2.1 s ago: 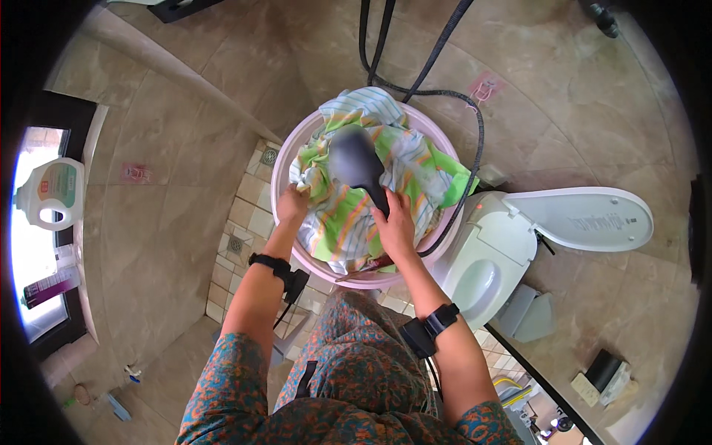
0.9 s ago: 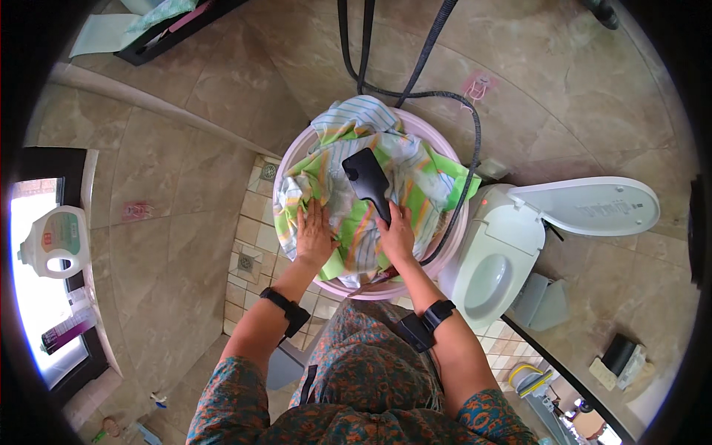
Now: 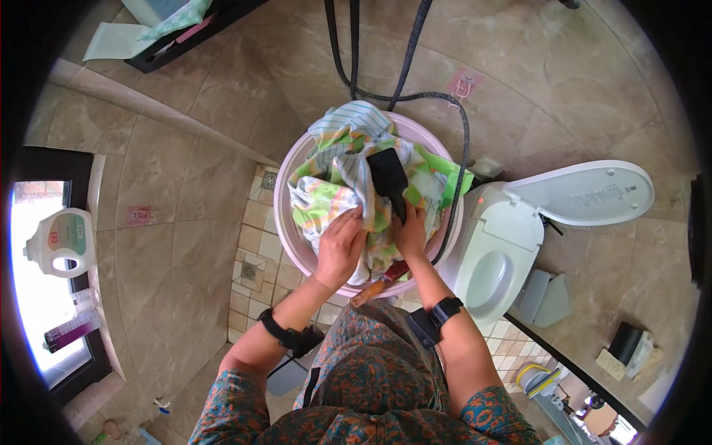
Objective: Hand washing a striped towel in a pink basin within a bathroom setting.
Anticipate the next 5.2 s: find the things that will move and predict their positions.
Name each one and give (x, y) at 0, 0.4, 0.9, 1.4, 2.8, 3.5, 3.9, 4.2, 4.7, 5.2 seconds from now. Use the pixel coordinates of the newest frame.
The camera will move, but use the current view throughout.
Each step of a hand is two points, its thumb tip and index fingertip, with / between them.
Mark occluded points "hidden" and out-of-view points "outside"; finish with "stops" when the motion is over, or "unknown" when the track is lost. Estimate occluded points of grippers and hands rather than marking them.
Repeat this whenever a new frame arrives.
green, orange and white striped towel: (356, 191) (360, 186) (365, 185) (369, 184) (373, 193) (372, 193) (367, 198) (363, 196) (359, 198) (362, 203)
black handheld shower head: (389, 180) hidden hidden hidden hidden hidden hidden hidden (402, 211) (414, 192)
left hand: (360, 231)/(360, 222) (393, 212)/(396, 199) unknown
right hand: (396, 218)/(406, 199) (386, 224)/(397, 208) (385, 230)/(391, 216) (378, 219)/(392, 200) (361, 227)/(375, 200) (359, 227)/(372, 200) (364, 225)/(374, 199) (402, 228)/(402, 208) (399, 232)/(404, 199) (421, 235)/(429, 215)

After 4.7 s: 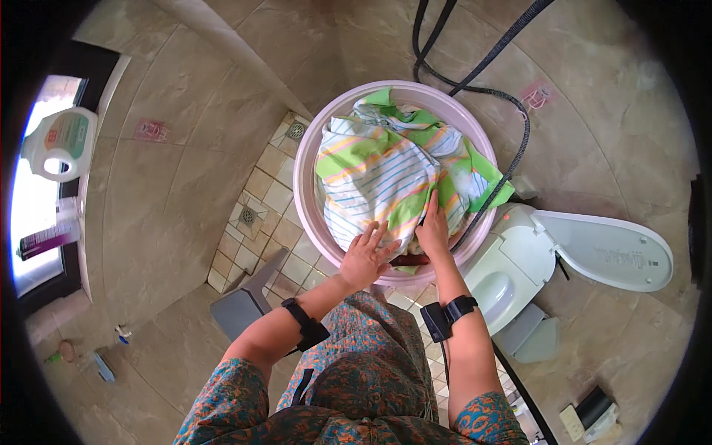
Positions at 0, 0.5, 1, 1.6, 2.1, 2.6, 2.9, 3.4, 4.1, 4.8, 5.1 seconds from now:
black handheld shower head: (429, 200) (448, 185) (452, 169) (344, 182) (404, 179) (358, 203) (346, 204) (410, 226) (390, 142) (474, 177) (461, 179)
left hand: (386, 267)/(400, 243) (389, 268)/(399, 241) (401, 270)/(401, 243) (354, 282)/(347, 258) (330, 298)/(318, 275) unknown
right hand: (420, 221)/(436, 189) (441, 231)/(456, 214) (450, 225)/(468, 206) (378, 231)/(383, 205) (415, 235)/(430, 211) (391, 252)/(396, 228) (382, 250)/(385, 225) (438, 271)/(441, 248) (406, 200)/(420, 175) (464, 226)/(483, 210) (455, 233)/(473, 215)

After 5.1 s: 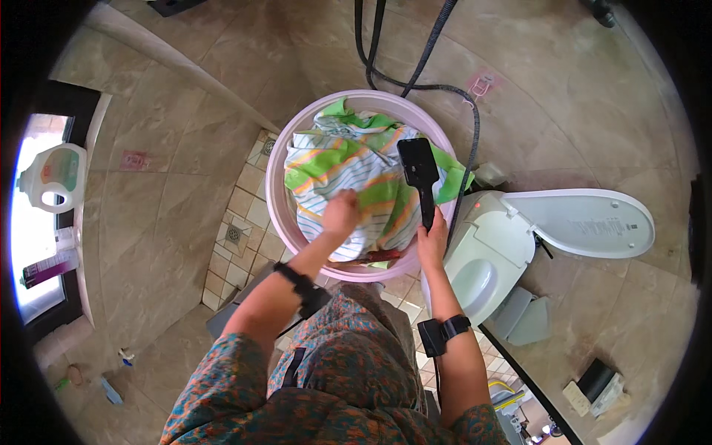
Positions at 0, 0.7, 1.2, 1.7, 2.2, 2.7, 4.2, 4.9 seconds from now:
green, orange and white striped towel: (365, 181) (344, 188) stops
black handheld shower head: (421, 174) (365, 165) (417, 171) (383, 187) (355, 168) (325, 239) (356, 226) (400, 170)
left hand: (359, 203)/(352, 202) (263, 236)/(259, 234) (292, 209)/(289, 210) (269, 182)/(269, 181) (331, 273)/(326, 251) (324, 287)/(313, 266) (301, 372)/(288, 361) (294, 344)/(280, 331)
right hand: (421, 225)/(437, 206) (386, 217)/(394, 192) (422, 221)/(436, 201) (400, 237)/(409, 214) (376, 220)/(384, 194) (370, 266)/(363, 244) (398, 265)/(397, 246) (416, 226)/(429, 202)

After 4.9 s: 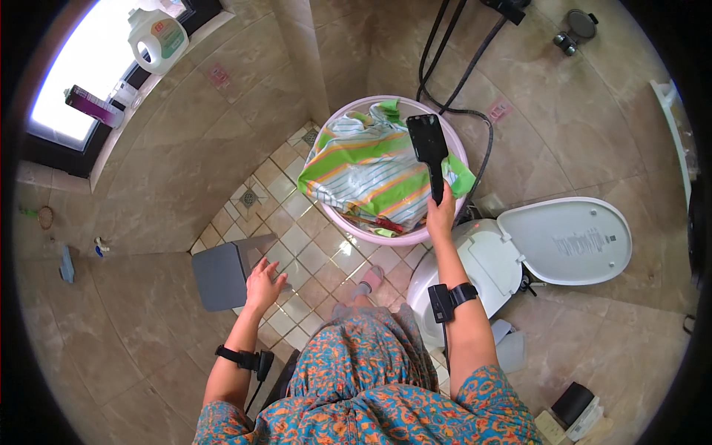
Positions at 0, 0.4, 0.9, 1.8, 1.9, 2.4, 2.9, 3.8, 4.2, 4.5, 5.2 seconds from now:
black handheld shower head: (429, 149) (404, 124) (453, 145) (450, 172) (450, 169) (439, 128) (469, 167) (455, 165) (422, 134) (440, 142) (367, 128)
left hand: (286, 276)/(276, 262) (289, 248)/(278, 233) (326, 172)/(323, 158) (336, 131)/(340, 130) (319, 139)/(322, 138) (318, 186)/(309, 163) (364, 212)/(378, 188) (366, 257)/(372, 250) (343, 205)/(343, 179) (318, 200)/(317, 195) (298, 209)/(298, 211)
right hand: (430, 198)/(445, 179) (407, 174)/(421, 155) (442, 187)/(460, 173) (443, 217)/(458, 201) (441, 214)/(457, 198) (432, 175)/(447, 162) (457, 208)/(472, 196) (448, 211)/(464, 196) (424, 185)/(440, 167) (436, 189)/(452, 171) (383, 174)/(394, 152)

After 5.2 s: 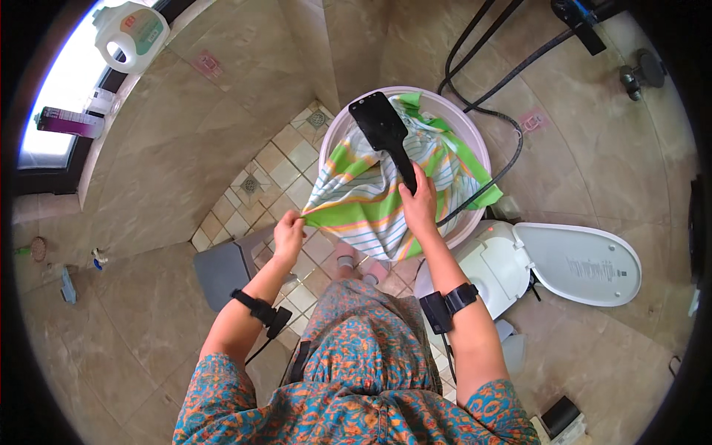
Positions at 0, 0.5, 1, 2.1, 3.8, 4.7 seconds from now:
green, orange and white striped towel: (389, 184) (392, 178) (400, 178) (417, 169) (422, 170) (413, 164)
black handheld shower head: (385, 132) (455, 157) (485, 190) (471, 175) (412, 176) (479, 160)
left hand: (305, 220)/(305, 221) (314, 211)/(312, 200) (343, 202)/(339, 187) (374, 184)/(357, 153) (314, 197)/(303, 191) (410, 161)/(397, 129)
right hand: (402, 188)/(415, 163) (453, 205)/(469, 187) (475, 236)/(493, 222) (462, 226)/(480, 211) (427, 223)/(438, 201) (470, 205)/(487, 190)

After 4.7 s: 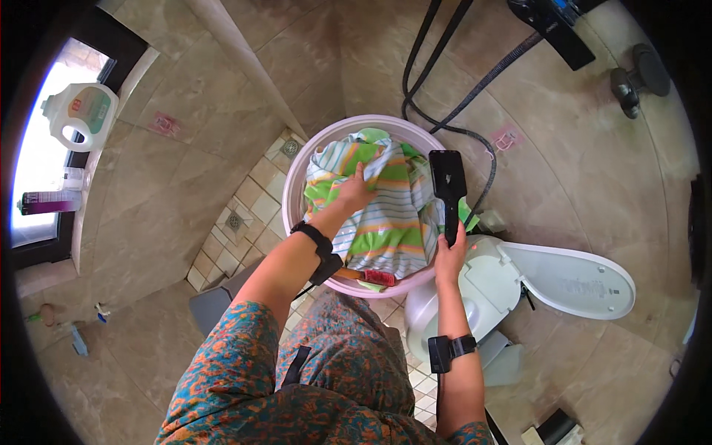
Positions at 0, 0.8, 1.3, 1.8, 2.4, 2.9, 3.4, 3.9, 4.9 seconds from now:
green, orange and white striped towel: (376, 204) (370, 208) (373, 199) (376, 199) (397, 184) (390, 194) (389, 200) (401, 235) (477, 364)
black handheld shower head: (448, 187) (375, 173) (330, 195) (408, 175) hidden hidden hidden hidden hidden
left hand: (376, 196)/(359, 162) (366, 288)/(368, 282) (338, 295)/(338, 279) (272, 209)/(269, 207) (393, 207)/(399, 181) unknown
right hand: (441, 238)/(459, 219) (393, 223)/(402, 199) (365, 230)/(364, 205) (410, 220)/(425, 202) (393, 242)/(403, 226) (390, 247)/(403, 227) (383, 254)/(383, 237) (446, 320)/(445, 324) outside

